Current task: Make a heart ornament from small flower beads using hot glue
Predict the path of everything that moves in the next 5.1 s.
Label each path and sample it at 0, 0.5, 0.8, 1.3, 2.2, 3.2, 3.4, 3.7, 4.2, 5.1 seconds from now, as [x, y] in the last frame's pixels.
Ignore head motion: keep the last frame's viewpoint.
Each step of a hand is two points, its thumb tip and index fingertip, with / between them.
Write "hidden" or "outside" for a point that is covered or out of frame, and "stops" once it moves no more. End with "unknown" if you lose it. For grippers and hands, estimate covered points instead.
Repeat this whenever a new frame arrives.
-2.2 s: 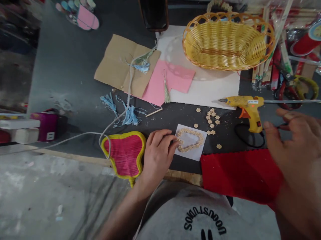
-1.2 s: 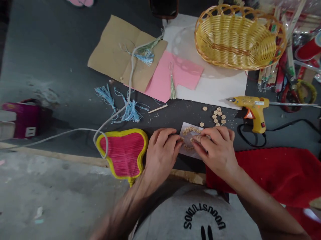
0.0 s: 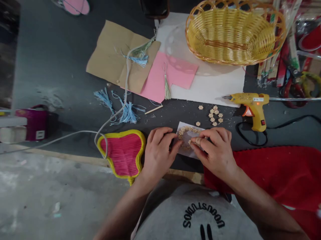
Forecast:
left hand: [178, 140]/[177, 137] [177, 138]/[178, 137] [176, 138]/[178, 137] [177, 137]/[178, 136] [178, 138]/[177, 134] [177, 137]/[178, 136] [173, 139]/[176, 135] [170, 144]/[173, 142] [169, 146]/[173, 144] [172, 145]/[176, 142]
right hand: [193, 143]/[193, 142] [193, 143]/[193, 142] [190, 142]/[192, 143] [190, 141]/[191, 142] [190, 142]/[191, 142] [191, 142]/[191, 142] [190, 142]/[192, 142] [188, 141]/[191, 145] [181, 142]/[183, 144] [186, 147]/[186, 148]

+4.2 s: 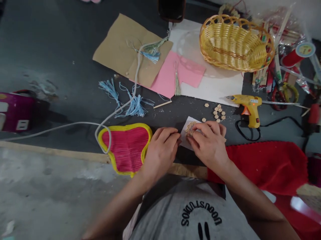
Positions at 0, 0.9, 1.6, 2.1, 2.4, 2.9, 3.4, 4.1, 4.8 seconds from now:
right hand: [189, 135]/[191, 138] [193, 140]/[192, 142] [202, 144]/[199, 142] [192, 141]/[192, 139] [192, 141]/[191, 138] [195, 139]/[195, 137] [196, 144]/[196, 138] [190, 143]/[193, 143] [190, 145]/[192, 142]

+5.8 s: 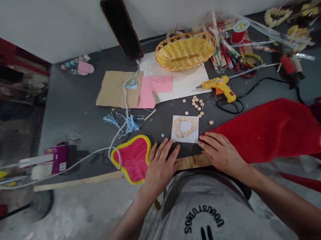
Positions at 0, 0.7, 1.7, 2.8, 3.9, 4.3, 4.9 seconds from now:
yellow hot glue gun: [219, 85] [219, 85] [219, 85] [219, 85] [219, 84] [227, 78] [214, 95]
left hand: [179, 159]/[179, 147] [178, 152]/[179, 141] [178, 152]/[181, 141] [162, 151]/[166, 143] [166, 148]/[168, 139] [170, 144]/[175, 135] [173, 129]/[166, 113]
right hand: [204, 150]/[198, 144] [190, 138]/[188, 134] [187, 137]/[185, 135] [217, 132]/[216, 133] [222, 91]/[227, 90] [229, 88]/[228, 86] [213, 106]/[209, 106]

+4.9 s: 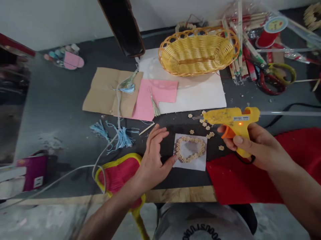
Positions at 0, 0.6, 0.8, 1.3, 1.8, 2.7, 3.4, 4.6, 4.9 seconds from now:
yellow hot glue gun: [235, 122] [219, 136] [214, 144] [210, 148] [209, 149] [211, 150] [243, 121] [242, 108] [242, 108]
right hand: [232, 137]/[224, 132] [219, 156]/[210, 147] [215, 160]/[209, 155] [212, 164]/[211, 162] [211, 165]/[211, 163] [211, 165]/[213, 165] [240, 131]/[238, 138] [189, 147]/[183, 148] [190, 146]/[184, 148]

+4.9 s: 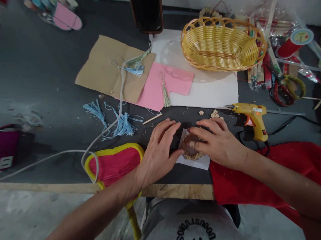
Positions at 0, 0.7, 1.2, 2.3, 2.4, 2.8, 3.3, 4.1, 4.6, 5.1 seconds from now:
yellow hot glue gun: [252, 113] [252, 113] [252, 113] [252, 113] [252, 113] [252, 113] [253, 113] [242, 125] [230, 141] [221, 145]
left hand: [181, 147]/[181, 124] [182, 147]/[182, 125] [179, 146]/[183, 127] [178, 171]/[186, 158] stops
right hand: [198, 144]/[191, 144] [197, 144]/[193, 145] [199, 144]/[192, 145] [239, 155]/[226, 150] [243, 155]/[232, 150] [271, 135]/[275, 134] [254, 123]/[257, 119] [238, 142]/[239, 128] [227, 152]/[222, 147] [222, 156]/[213, 142]

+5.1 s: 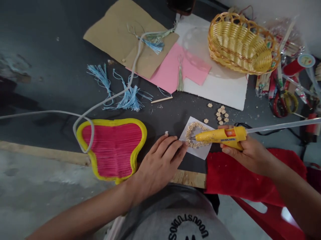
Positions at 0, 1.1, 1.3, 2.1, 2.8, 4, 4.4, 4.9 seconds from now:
yellow hot glue gun: [226, 136] [224, 136] [225, 136] [265, 128] [257, 123] stops
left hand: [176, 156]/[187, 145] [175, 156]/[186, 145] [176, 156]/[186, 145] [178, 157]/[187, 144] [175, 157]/[182, 147] [176, 157]/[181, 146] [175, 157]/[180, 147] [176, 159]/[183, 148]
right hand: [223, 147]/[215, 134] [221, 146]/[215, 130] [222, 147]/[217, 131] [267, 133]/[258, 140] [188, 143]/[193, 143] [187, 141]/[192, 142] [188, 140]/[192, 144] [239, 148]/[244, 146]

